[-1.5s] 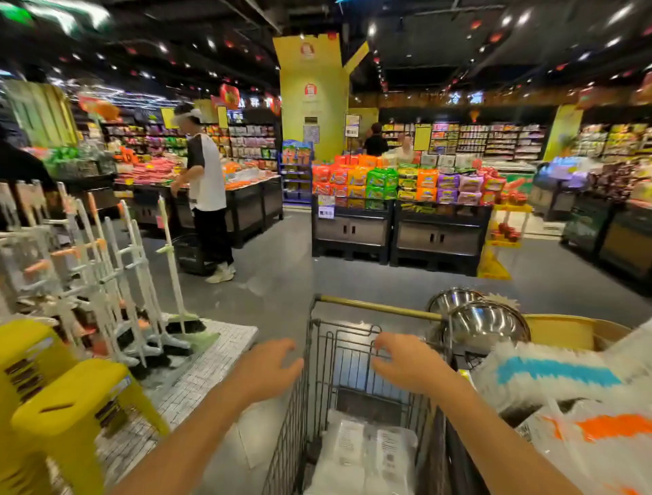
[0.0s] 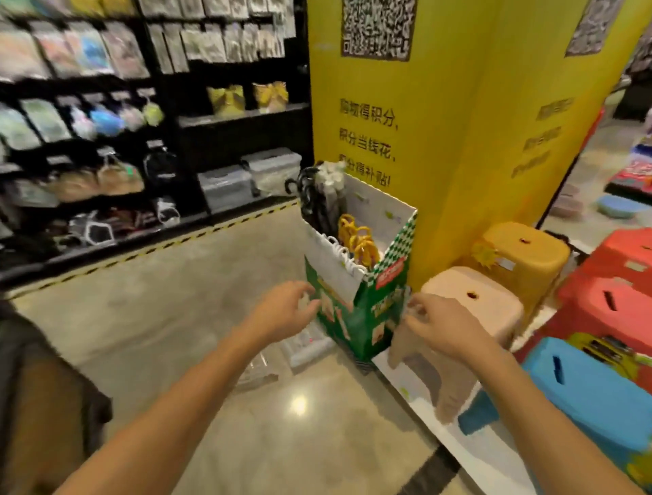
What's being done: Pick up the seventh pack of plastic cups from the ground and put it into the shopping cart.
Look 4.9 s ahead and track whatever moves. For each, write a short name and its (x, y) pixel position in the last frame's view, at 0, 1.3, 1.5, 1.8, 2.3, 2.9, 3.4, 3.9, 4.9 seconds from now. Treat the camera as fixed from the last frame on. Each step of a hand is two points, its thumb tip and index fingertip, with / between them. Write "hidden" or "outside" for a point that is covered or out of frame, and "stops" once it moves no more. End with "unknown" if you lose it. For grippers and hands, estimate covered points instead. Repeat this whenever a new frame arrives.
clear pack of plastic cups: (252, 368) (252, 368) (252, 368) (252, 368) (244, 363) (242, 241) (279, 171) (327, 177) outside
left hand: (318, 301)/(315, 295) (207, 286)/(202, 285) (214, 308)/(209, 304) (221, 345)/(216, 339) (226, 354)/(218, 344) (215, 219)/(207, 206) (247, 141)/(244, 132) (295, 134)/(310, 123) outside
right hand: (404, 312)/(406, 303) (248, 272)/(250, 270) (251, 298)/(253, 296) (253, 337)/(253, 331) (252, 341)/(253, 330) (253, 214)/(256, 204) (292, 145)/(300, 137) (335, 153)/(355, 144) unknown

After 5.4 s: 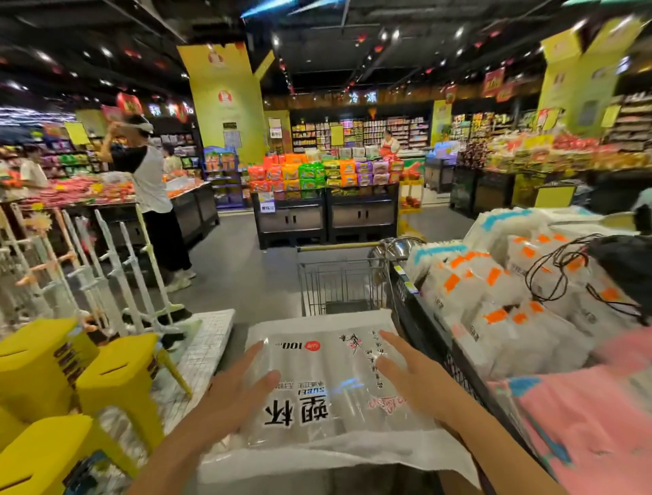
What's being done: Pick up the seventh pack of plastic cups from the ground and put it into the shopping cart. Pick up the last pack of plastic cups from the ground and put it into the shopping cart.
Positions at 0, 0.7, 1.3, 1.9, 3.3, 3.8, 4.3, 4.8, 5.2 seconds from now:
clear pack of plastic cups: (331, 393) (355, 295) (355, 282) (351, 324) (358, 271) hidden hidden hidden hidden
left hand: (281, 368)/(267, 337) (329, 277)/(318, 264) (336, 271)/(324, 263) (335, 310)/(328, 300) (302, 247)/(296, 250) (154, 331)/(134, 336) outside unknown
right hand: (378, 360)/(378, 329) (383, 274)/(384, 261) (373, 270)/(373, 260) (364, 309)/(366, 302) (334, 241)/(332, 243) (202, 290)/(192, 289) outside unknown

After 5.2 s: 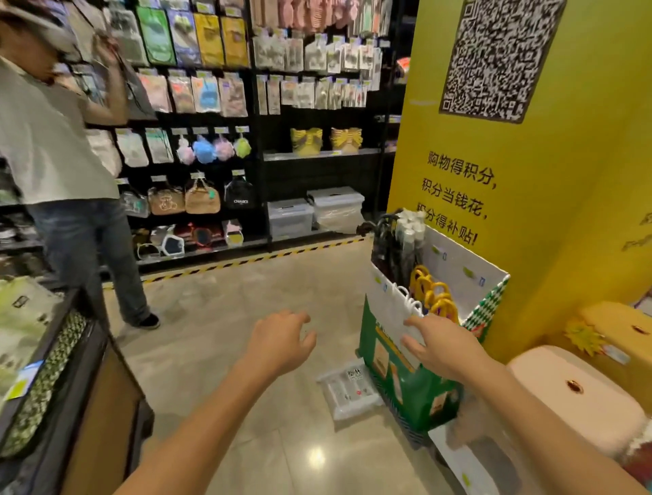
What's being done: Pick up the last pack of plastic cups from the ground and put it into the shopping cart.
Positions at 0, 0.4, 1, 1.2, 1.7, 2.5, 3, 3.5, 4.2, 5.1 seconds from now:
clear pack of plastic cups: (351, 391) (351, 391) (351, 391) (351, 391) (348, 388) (320, 314) (298, 210) (268, 206) (197, 357) hidden
left hand: (314, 329)/(307, 315) (309, 287)/(305, 279) (336, 285)/(329, 282) (335, 309)/(328, 303) (338, 382)/(331, 372) (308, 306)/(303, 295) (284, 198)/(275, 189) (261, 192)/(240, 189) (232, 345)/(169, 383) unknown
right hand: (399, 331)/(402, 318) (371, 285)/(375, 276) (369, 283)/(368, 280) (364, 308)/(364, 306) (365, 380)/(366, 373) (338, 298)/(338, 290) (321, 195)/(319, 188) (288, 180)/(277, 173) (204, 280)/(158, 281) unknown

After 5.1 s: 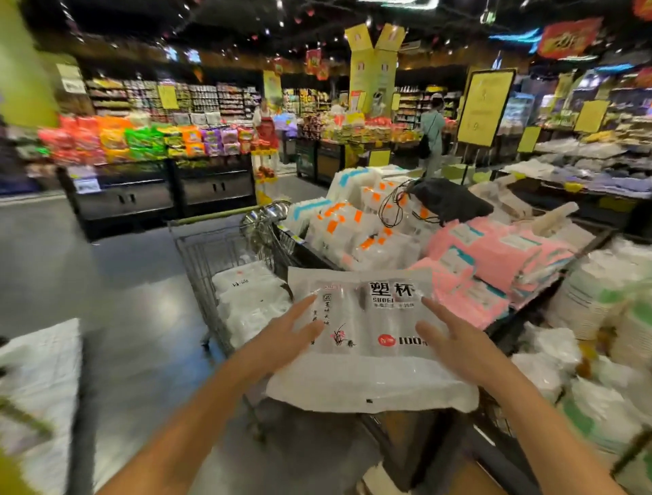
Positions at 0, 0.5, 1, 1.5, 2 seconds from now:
clear pack of plastic cups: (367, 339) (300, 290) (258, 261) (263, 282) (268, 299)
left hand: (324, 319)/(318, 293) (266, 278)/(255, 264) (234, 250)/(225, 242) (247, 281)/(236, 273) (256, 302)/(244, 295)
right hand: (417, 323)/(421, 296) (329, 267)/(329, 250) (284, 244)/(283, 233) (281, 274)/(279, 261) (286, 295)/(285, 284)

